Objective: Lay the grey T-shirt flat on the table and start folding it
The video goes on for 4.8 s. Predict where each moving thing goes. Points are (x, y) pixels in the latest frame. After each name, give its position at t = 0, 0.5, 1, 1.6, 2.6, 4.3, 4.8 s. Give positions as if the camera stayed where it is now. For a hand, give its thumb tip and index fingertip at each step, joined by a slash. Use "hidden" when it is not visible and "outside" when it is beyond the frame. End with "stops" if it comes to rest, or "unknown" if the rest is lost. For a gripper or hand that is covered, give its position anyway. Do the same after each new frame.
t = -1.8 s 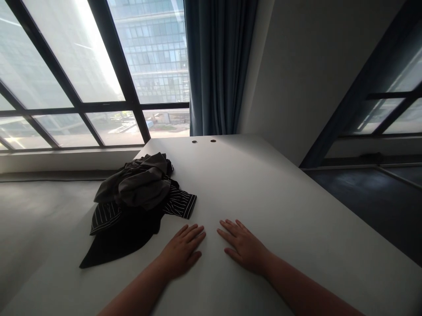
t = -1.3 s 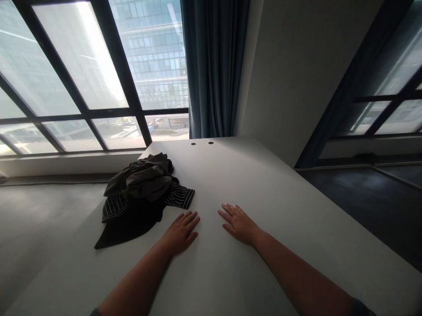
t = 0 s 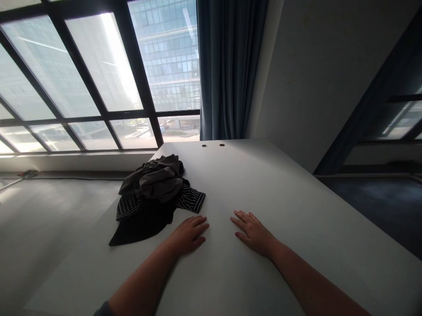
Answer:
grey printed T-shirt: (157, 181) (161, 179) (162, 179) (163, 178) (195, 199) (214, 218) (214, 221)
left hand: (202, 240)/(210, 225) (162, 177)/(158, 168) (160, 174)/(158, 175) (191, 176)/(189, 178) (226, 238)/(225, 240) (223, 265)/(228, 262) (171, 213)/(169, 204)
right hand: (235, 232)/(230, 218) (238, 229)/(231, 219) (238, 230)/(232, 221) (239, 226)/(233, 219) (232, 211)/(227, 199) (268, 193)/(267, 189) (251, 212)/(248, 201)

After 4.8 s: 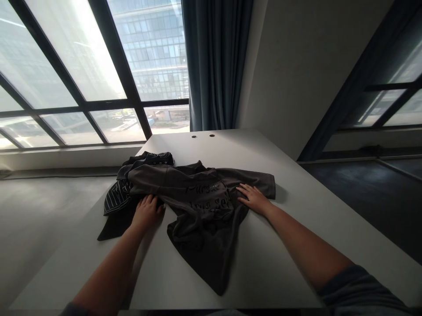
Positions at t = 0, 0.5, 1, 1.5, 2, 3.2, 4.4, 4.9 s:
grey printed T-shirt: (204, 209) (216, 207) (218, 202) (217, 203) (227, 225) stops
pile of black and striped clothes: (128, 198) (128, 198) (128, 198) (128, 198) (128, 198) (125, 184) (144, 167) (144, 170)
left hand: (161, 204)/(159, 196) (152, 209)/(153, 198) (188, 234)/(193, 220) (180, 238)/(182, 239) (177, 233)/(174, 241) (136, 200)/(134, 194) (155, 184)/(154, 175) (167, 191)/(161, 191)
right hand: (238, 198)/(236, 189) (265, 190)/(262, 182) (234, 235)/(230, 223) (244, 251)/(241, 255) (261, 239)/(257, 239) (258, 189)/(257, 182) (259, 191)/(258, 183) (264, 184)/(265, 178)

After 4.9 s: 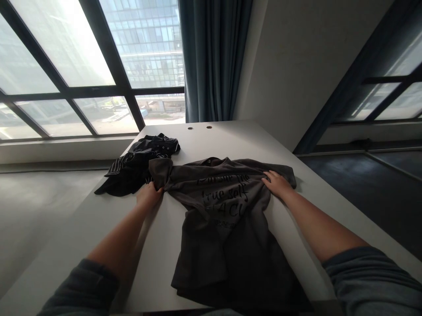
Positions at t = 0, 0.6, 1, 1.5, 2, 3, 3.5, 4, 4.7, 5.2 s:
grey printed T-shirt: (226, 219) (222, 219) (227, 220) (219, 218) (220, 223) (220, 224) (222, 220) (229, 213) (229, 206) (234, 200)
left hand: (163, 187)/(156, 186) (145, 182)/(140, 182) (200, 238)/(215, 230) (146, 267)/(158, 269) unknown
right hand: (263, 178)/(263, 172) (279, 170)/(282, 168) (288, 161)/(287, 161) (264, 232)/(262, 220) (303, 253)/(297, 250) (257, 173)/(255, 171) (263, 165)/(260, 166) (265, 158)/(262, 158) (257, 160)/(261, 156) (273, 188)/(271, 183)

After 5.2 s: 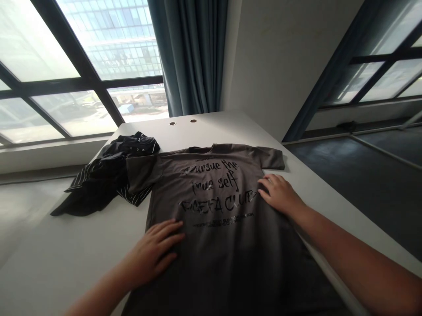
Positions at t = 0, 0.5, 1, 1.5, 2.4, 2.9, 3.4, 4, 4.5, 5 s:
grey printed T-shirt: (216, 209) (215, 214) (219, 217) (219, 216) (219, 216) (219, 216) (219, 216) (218, 211) (218, 217) (216, 213)
left hand: (173, 248)/(183, 233) (137, 306)/(141, 292) outside (131, 277)/(132, 277) (110, 194)/(108, 194) (96, 202)/(96, 199) (148, 195)/(148, 185) (143, 187)/(139, 191) (180, 153)/(180, 150) (175, 145)/(175, 143)
right hand: (260, 188)/(259, 182) (297, 249)/(292, 236) (319, 242)/(314, 239) (300, 241)/(296, 233) (269, 242)/(265, 228) (269, 242)/(261, 224) (271, 250)/(262, 229) (243, 172)/(242, 170) (224, 147)/(223, 144) (222, 149)/(219, 148)

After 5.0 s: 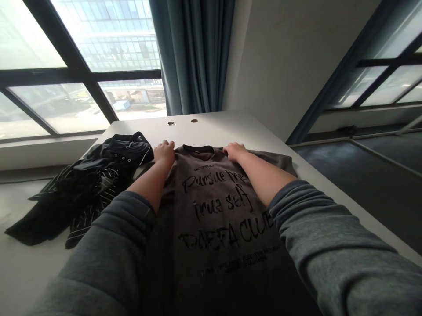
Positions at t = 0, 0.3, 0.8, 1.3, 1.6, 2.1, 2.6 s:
left hand: (174, 149)/(174, 147) (186, 162)/(184, 156) (178, 174)/(174, 164) (174, 220)/(172, 201) (173, 234)/(172, 212) outside/(171, 292) outside/(167, 314)
right hand: (228, 155)/(224, 153) (223, 157)/(221, 151) (241, 158)/(239, 151) (268, 163)/(268, 157) (269, 170)/(268, 161) (298, 260)/(284, 236) (308, 277)/(294, 246)

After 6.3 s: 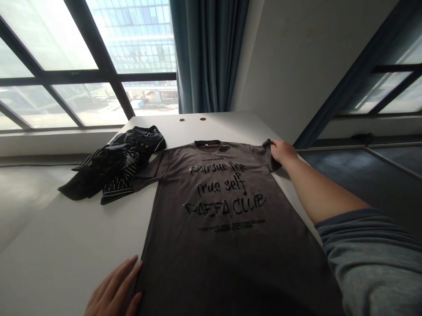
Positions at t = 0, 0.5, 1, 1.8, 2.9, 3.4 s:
right hand: (272, 145)/(270, 143) (240, 154)/(238, 150) (224, 169)/(227, 162) (231, 166)/(229, 165) (240, 161)/(238, 161) unknown

